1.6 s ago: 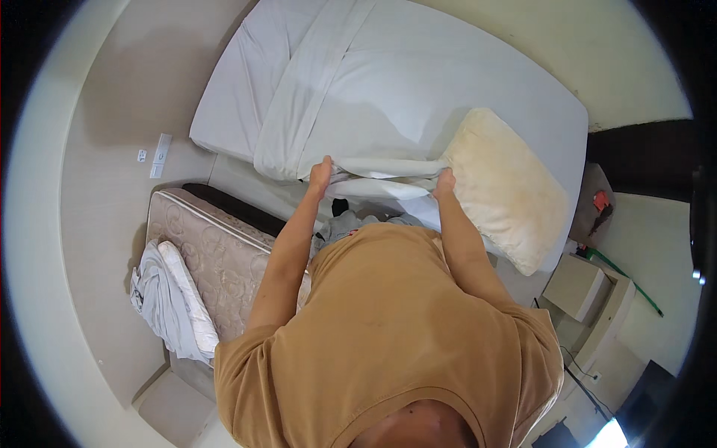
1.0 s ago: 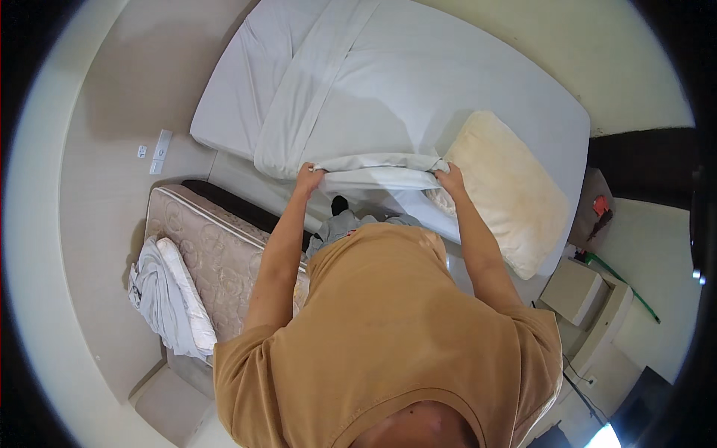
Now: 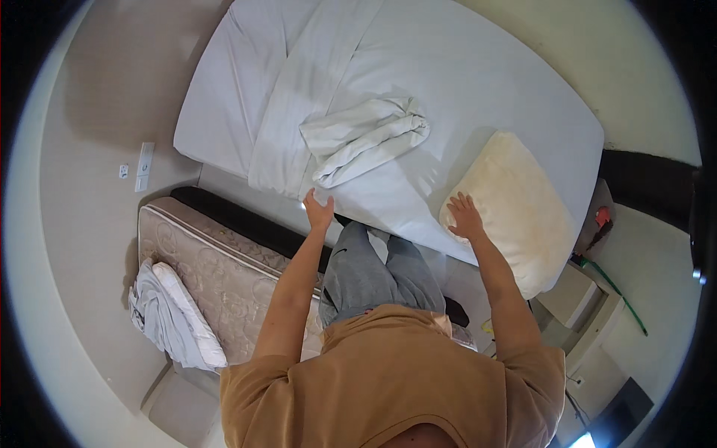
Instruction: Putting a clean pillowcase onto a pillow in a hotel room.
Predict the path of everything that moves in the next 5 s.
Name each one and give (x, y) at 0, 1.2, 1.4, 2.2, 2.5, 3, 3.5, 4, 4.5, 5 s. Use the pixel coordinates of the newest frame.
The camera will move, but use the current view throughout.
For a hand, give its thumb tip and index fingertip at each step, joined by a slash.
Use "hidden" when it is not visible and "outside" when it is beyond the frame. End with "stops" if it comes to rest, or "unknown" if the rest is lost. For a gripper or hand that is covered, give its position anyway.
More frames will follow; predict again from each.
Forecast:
white pillowcase: (365, 139) (358, 139) (356, 140) (345, 142) (349, 145) (357, 147) (353, 141) (374, 132) (380, 130) (380, 129)
cream pillow: (513, 211) (448, 179) (447, 181) (442, 179) (447, 180) (451, 184) (436, 193) (457, 214) stops
left hand: (333, 195)/(313, 187) (349, 192)/(345, 185) (348, 192)/(345, 186) (345, 192)/(341, 185) (354, 203)/(347, 197) (364, 209)/(356, 203) (365, 162)/(358, 154) (365, 164)/(364, 155) (363, 152)/(363, 146) (383, 140)/(376, 131)
right hand: (450, 223)/(453, 203) (359, 185)/(365, 175) (370, 187)/(367, 176) (361, 196)/(356, 180) (362, 197)/(359, 185) (373, 197)/(368, 188) (425, 125)/(443, 116) (413, 181)/(433, 164) (407, 179)/(422, 164) (405, 172)/(419, 159)

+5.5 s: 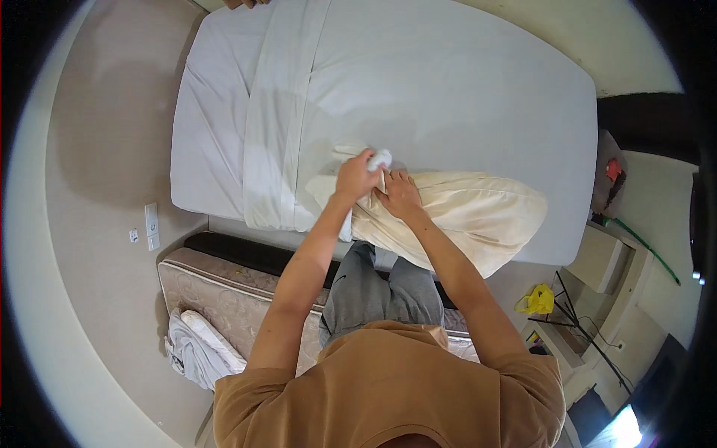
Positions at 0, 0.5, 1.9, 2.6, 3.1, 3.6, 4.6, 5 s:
white pillowcase: (336, 179) (368, 170) (379, 173) (376, 160) (368, 161) (341, 153) (401, 120) (384, 54)
cream pillow: (454, 215) (464, 212) (455, 208) (458, 202) (453, 206) (437, 213) (407, 221) (427, 187)
left hand: (384, 169)/(375, 159) (418, 177)/(413, 160) (335, 211)/(330, 209) (364, 221)/(355, 216) (369, 217)/(359, 215) (340, 209)/(321, 202) (260, 160)/(269, 146) (280, 160)/(293, 141)
right hand: (378, 191)/(384, 174) (417, 193)/(426, 167) (423, 164)/(432, 155) (401, 228)/(393, 201) (405, 210)/(401, 182) (381, 191)/(387, 163) (450, 150)/(425, 133) (554, 89)/(537, 74)

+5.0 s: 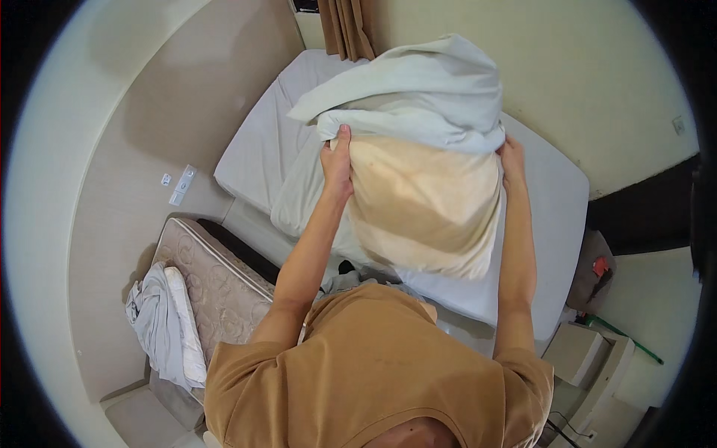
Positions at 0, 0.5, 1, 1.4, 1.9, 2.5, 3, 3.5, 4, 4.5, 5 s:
white pillowcase: (412, 99) (395, 133) (416, 137) (434, 149) (428, 150) (427, 163) (416, 161) (387, 165) (353, 164) (323, 215) (328, 174)
cream pillow: (420, 179) (397, 191) (391, 200) (405, 200) (409, 203) (413, 206) (407, 206) (393, 219) (381, 213) (368, 220) (358, 227)
left hand: (348, 128)/(353, 129) (391, 187)/(387, 176) (383, 152)/(376, 128) (403, 138)/(409, 123) (408, 141)/(407, 125) (413, 146)/(414, 135) (412, 148)/(405, 137) (375, 154)/(366, 148) (302, 148)/(299, 122) (330, 163)/(307, 153) (330, 125)/(323, 115)
right hand: (503, 132)/(497, 128) (405, 181)/(399, 159) (393, 196)/(395, 177) (370, 213)/(372, 191) (358, 205)/(372, 172) (357, 223)/(373, 186) (368, 237)/(370, 215) (415, 207)/(411, 189) (371, 218)/(371, 213) (332, 273)/(330, 268) (382, 194)/(386, 175)

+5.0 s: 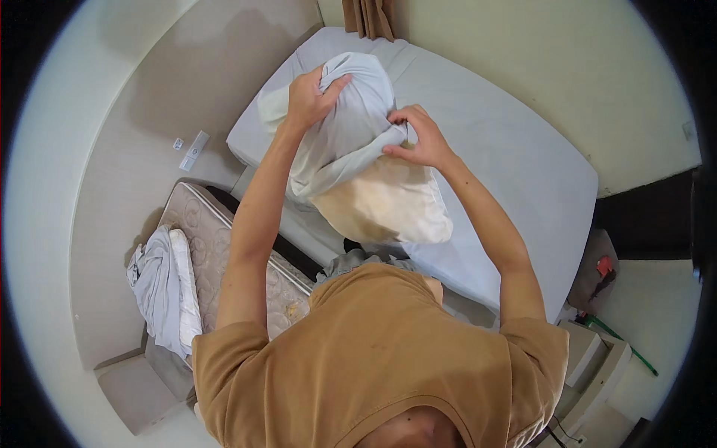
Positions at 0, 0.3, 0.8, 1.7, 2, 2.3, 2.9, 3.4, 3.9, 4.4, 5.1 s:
white pillowcase: (342, 123) (361, 116) (375, 125) (409, 135) (383, 124) (394, 109) (404, 84) (419, 98) (498, 151) (493, 161) (479, 168)
cream pillow: (367, 177) (369, 176) (375, 175) (404, 165) (390, 155) (397, 148) (392, 139) (415, 143) (458, 181) (463, 190) (452, 200)
left hand: (347, 77)/(341, 69) (365, 60)/(359, 54) (386, 55)/(380, 50) (452, 89)/(431, 78) (344, 116)/(337, 88) (370, 89)/(363, 85) (400, 11)/(396, 15) (426, 32)/(410, 34) (422, 151)/(415, 138) (417, 189)/(410, 183) (421, 186)/(427, 182)
right hand: (393, 148)/(398, 130) (398, 181)/(405, 168) (402, 213)/(408, 200) (357, 191)/(358, 170) (365, 200)/(365, 183) (378, 189)/(382, 176) (387, 156)/(391, 138) (409, 171)/(409, 156) (484, 196)/(492, 190) (480, 216)/(488, 214) (468, 224)/(473, 218)

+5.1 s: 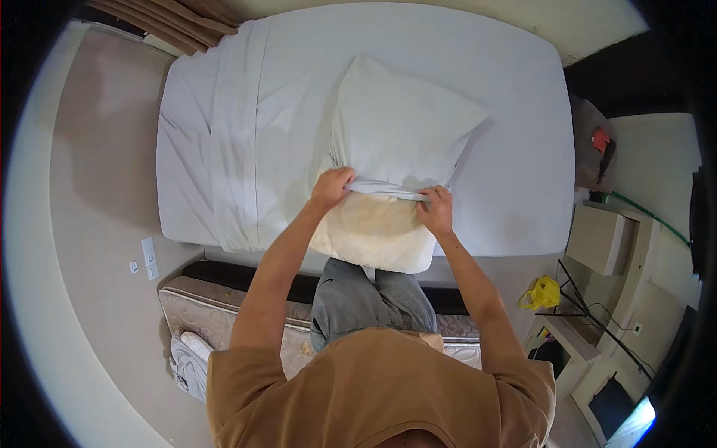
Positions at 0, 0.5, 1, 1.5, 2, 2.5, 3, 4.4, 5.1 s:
white pillowcase: (401, 128) (398, 131) (405, 133) (428, 151) (425, 165) (390, 154) (350, 148) (360, 163) (350, 152)
cream pillow: (388, 185) (386, 186) (389, 194) (410, 223) (416, 235) (404, 237) (358, 205) (368, 203) (367, 215)
left hand: (345, 189)/(348, 181) (332, 183)/(325, 168) (348, 184)/(337, 173) (412, 217)/(399, 191) (403, 249)/(393, 230) (401, 235)/(390, 226) (383, 229)/(376, 204) (324, 227)/(317, 219) (288, 182)/(291, 177)
right hand: (420, 203)/(422, 193) (438, 210)/(440, 197) (446, 199)/(449, 187) (441, 227)/(441, 212) (436, 245)/(441, 236) (447, 224)/(453, 223) (412, 223)/(415, 204) (408, 234)/(415, 224) (437, 191)/(432, 192)

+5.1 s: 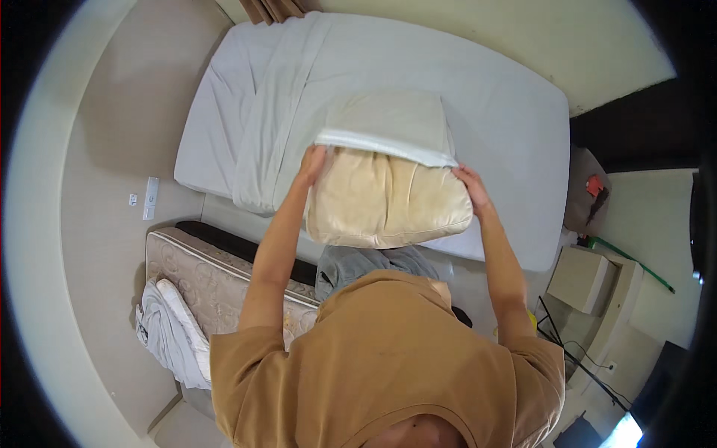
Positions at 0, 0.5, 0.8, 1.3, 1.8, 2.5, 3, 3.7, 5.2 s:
white pillowcase: (387, 125) (374, 186) (366, 180) (343, 136) (345, 131) (352, 164) (356, 165) (324, 133) (330, 132)
cream pillow: (388, 181) (382, 109) (351, 115) (349, 52) (352, 184) (356, 206) (358, 202) (330, 91) (327, 93)
left hand: (324, 142)/(324, 142) (289, 112)/(310, 111) (299, 138)/(309, 139) (248, 70)/(265, 62) (287, 178)/(287, 174) (293, 209)/(288, 205) (299, 217)/(307, 217) (251, 101)/(249, 94) (241, 117)/(238, 112)
right hand: (453, 167)/(448, 168) (476, 88)/(457, 82) (426, 103)/(416, 99) (453, 73)/(444, 65) (433, 164)/(427, 158) (419, 215)/(425, 206) (419, 211)/(421, 208) (422, 102)/(419, 94) (430, 111)/(433, 104)

